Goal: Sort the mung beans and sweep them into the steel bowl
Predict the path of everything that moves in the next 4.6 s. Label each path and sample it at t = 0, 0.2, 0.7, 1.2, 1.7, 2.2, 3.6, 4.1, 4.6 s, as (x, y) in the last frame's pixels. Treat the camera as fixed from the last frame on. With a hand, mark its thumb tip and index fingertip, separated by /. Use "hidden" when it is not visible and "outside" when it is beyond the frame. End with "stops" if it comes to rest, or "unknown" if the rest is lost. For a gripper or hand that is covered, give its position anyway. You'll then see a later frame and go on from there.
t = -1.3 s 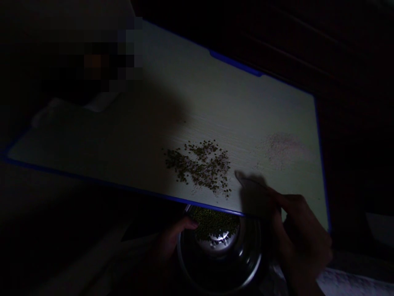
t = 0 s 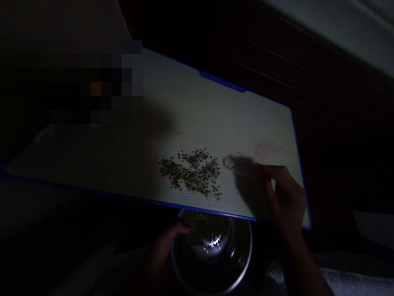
clear plastic spoon: (240, 168) (250, 145) (241, 162) (230, 178) (237, 190) (237, 186) (244, 184) (236, 178) (234, 192)
left hand: (191, 226)/(191, 222) (189, 225)/(191, 223) (191, 227)/(195, 218) (190, 228)/(194, 221) (189, 229)/(192, 222) (191, 235)/(189, 224) (190, 228)/(192, 223) (188, 235)/(187, 224) (190, 232)/(190, 226)
right hand: (262, 179)/(255, 169) (262, 158)/(257, 147) (255, 175)/(255, 164) (245, 188)/(243, 180) (255, 196)/(248, 190) (253, 195)/(251, 184) (265, 197)/(261, 188) (254, 181)/(247, 177) (253, 206)/(246, 198)

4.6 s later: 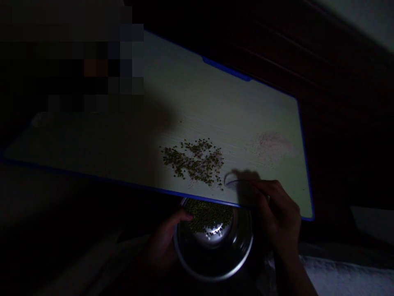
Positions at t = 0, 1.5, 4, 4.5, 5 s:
clear plastic spoon: (238, 183) (239, 185) (240, 190) (236, 198) (246, 178)
left hand: (193, 220)/(193, 215) (191, 213)/(194, 210) (189, 212)/(189, 214) (189, 211)/(194, 206) (190, 213)/(194, 207)
right hand: (257, 197)/(250, 188) (255, 204)/(251, 192) (262, 201)/(254, 195) (255, 207)/(247, 200) (267, 202)/(264, 188)

